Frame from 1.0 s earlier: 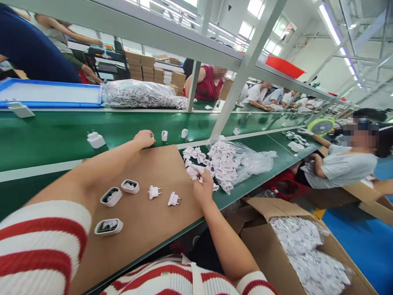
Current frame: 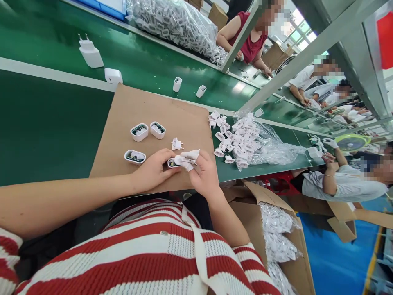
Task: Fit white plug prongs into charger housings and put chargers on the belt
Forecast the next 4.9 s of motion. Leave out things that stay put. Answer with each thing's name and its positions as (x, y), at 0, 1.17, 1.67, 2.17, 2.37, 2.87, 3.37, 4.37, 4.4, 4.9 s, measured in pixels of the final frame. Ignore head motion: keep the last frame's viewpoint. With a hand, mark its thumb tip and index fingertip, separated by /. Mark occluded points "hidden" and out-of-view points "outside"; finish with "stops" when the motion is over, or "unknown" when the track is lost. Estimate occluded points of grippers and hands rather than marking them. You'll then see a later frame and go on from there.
white charger housing: (174, 162) (134, 92) (104, 43) (102, 65) stops
white charger housing: (113, 75) (113, 75) (113, 75) (25, 10) (69, 22) (174, 161) (173, 161) (168, 160) (168, 160) (170, 163)
white plug prong piece: (182, 161) (139, 92) (116, 55) (115, 75) stops
white plug prong piece: hidden hidden (211, 134) (234, 144) (237, 157) (203, 162) (147, 158) (147, 157) (148, 156) (165, 164)
left hand: (181, 168)/(180, 161) (149, 113)/(148, 99) (112, 57)/(77, 29) (67, 49)/(28, 19) (86, 47)/(86, 31) (180, 165)/(184, 152) (178, 166)/(181, 158) (177, 163)/(177, 162) stops
right hand: (188, 163)/(182, 158) (208, 151)/(213, 152) (210, 143)/(207, 145) (214, 140)/(217, 139) (214, 148)/(214, 143) (199, 155)/(203, 149) (186, 163)/(185, 156) (188, 162)/(179, 163) (188, 162)/(179, 163) (185, 162)/(178, 158)

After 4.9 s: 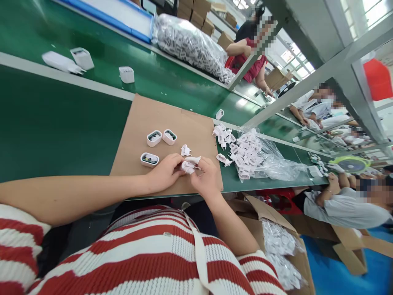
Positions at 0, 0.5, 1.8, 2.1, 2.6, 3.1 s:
white charger housing: (187, 166) (208, 173) (110, 35) stops
white charger housing: (127, 75) (127, 75) (69, 55) (73, 41) (183, 98) (185, 99)
white charger housing: (220, 114) (220, 114) (220, 114) (220, 114) (183, 101) (174, 115)
white plug prong piece: (190, 166) (206, 166) (107, 17) stops
left hand: (187, 169)/(187, 167) (184, 155)/(189, 150) (77, 43)/(69, 45) (95, 51)/(87, 38) (189, 104)/(181, 95) (188, 107)/(182, 101)
right hand: (194, 168)/(188, 163) (212, 157)/(212, 152) (212, 159)/(210, 159) (211, 157)/(209, 155) (212, 156)/(210, 152) (211, 157)/(209, 156)

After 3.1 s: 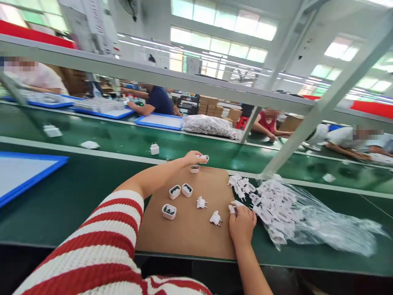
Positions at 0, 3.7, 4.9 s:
white charger housing: (204, 158) (206, 197) (206, 197)
white charger housing: (169, 211) (169, 211) (197, 209)
white plug prong piece: (236, 205) outside (204, 208)
left hand: (207, 163)/(203, 159) (171, 243)/(174, 243) (200, 219)/(200, 207)
right hand: (235, 210)/(233, 208) outside (215, 223)/(213, 212)

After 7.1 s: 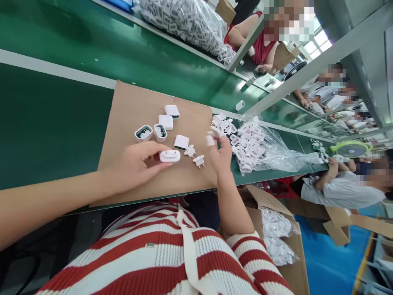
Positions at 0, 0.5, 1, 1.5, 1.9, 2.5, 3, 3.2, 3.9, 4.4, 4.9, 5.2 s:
white charger housing: (170, 157) (128, 64) (100, 54) (100, 54) (100, 54) (100, 54) (100, 54) (100, 54) (100, 54) (100, 54) (100, 54) hidden
white charger housing: (144, 134) (144, 134) (144, 134) (149, 152) (151, 155) (145, 155) (143, 156) (143, 155) (142, 155) (146, 154) (119, 54) (104, 44)
white plug prong piece: (171, 155) (125, 53) (93, 39) (93, 39) (93, 39) (93, 39) (93, 39) (93, 39) (93, 39) (93, 39) (93, 39) hidden
white plug prong piece: hidden (225, 135) (201, 154) (189, 160) (167, 163) (142, 154) (142, 154) (140, 152) (140, 152) (150, 152) (119, 50) (105, 44)
left hand: (171, 162)/(174, 153) (141, 66)/(126, 64) (149, 147)/(158, 123) (159, 161)/(154, 150) (155, 163)/(157, 154) (153, 161)/(154, 160) (153, 163)/(151, 162) (152, 162)/(150, 163) (153, 160)/(150, 162) (154, 161)/(153, 157) (137, 66)/(121, 62) (164, 67)/(136, 38)
right hand: (210, 139)/(208, 133) (223, 136)/(221, 135) (191, 157)/(198, 142) (192, 166)/(185, 155) (172, 160)/(169, 156) (167, 157)/(157, 154) (165, 155)/(160, 163) (165, 155)/(159, 162) (163, 154)/(160, 162) (164, 145)/(161, 133) (208, 133)/(208, 127) (207, 123)/(210, 118)

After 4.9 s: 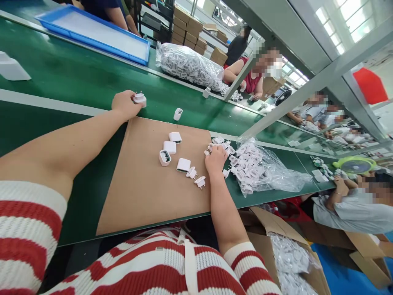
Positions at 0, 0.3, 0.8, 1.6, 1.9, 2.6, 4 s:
white charger housing: (140, 101) (132, 99) stops
white charger housing: (178, 114) (178, 114) (173, 124) (170, 184) (170, 185) (168, 187) (171, 180)
white plug prong piece: (139, 96) (130, 93) (112, 88) stops
white plug prong piece: (211, 148) (214, 132) (237, 163) (165, 183) (170, 187) (157, 188) (202, 229)
left hand: (151, 105)/(139, 102) (173, 106)/(152, 86) (175, 134)/(173, 124) (174, 189)/(174, 186) (173, 190)/(174, 186) (173, 190)/(171, 190) (174, 185)/(175, 175)
right hand: (210, 155)/(210, 149) (209, 147)/(211, 142) (202, 151)/(201, 146) (177, 182)/(176, 171) (180, 183)/(178, 178) (181, 184)/(180, 193) (172, 179)/(174, 175)

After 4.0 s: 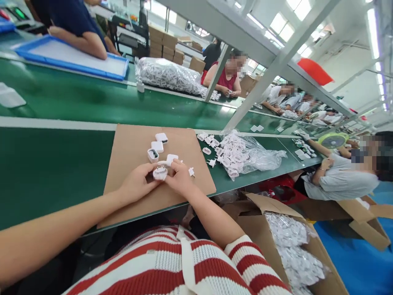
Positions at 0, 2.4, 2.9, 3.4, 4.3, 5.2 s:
white charger housing: (153, 155) (153, 155) (153, 155) (153, 157) (152, 161) (158, 168)
white charger housing: (160, 174) hidden hidden (35, 111) stops
white plug prong piece: (161, 170) hidden hidden (25, 103) stops
white plug prong piece: hidden hidden hidden (202, 158) (189, 155) (158, 163)

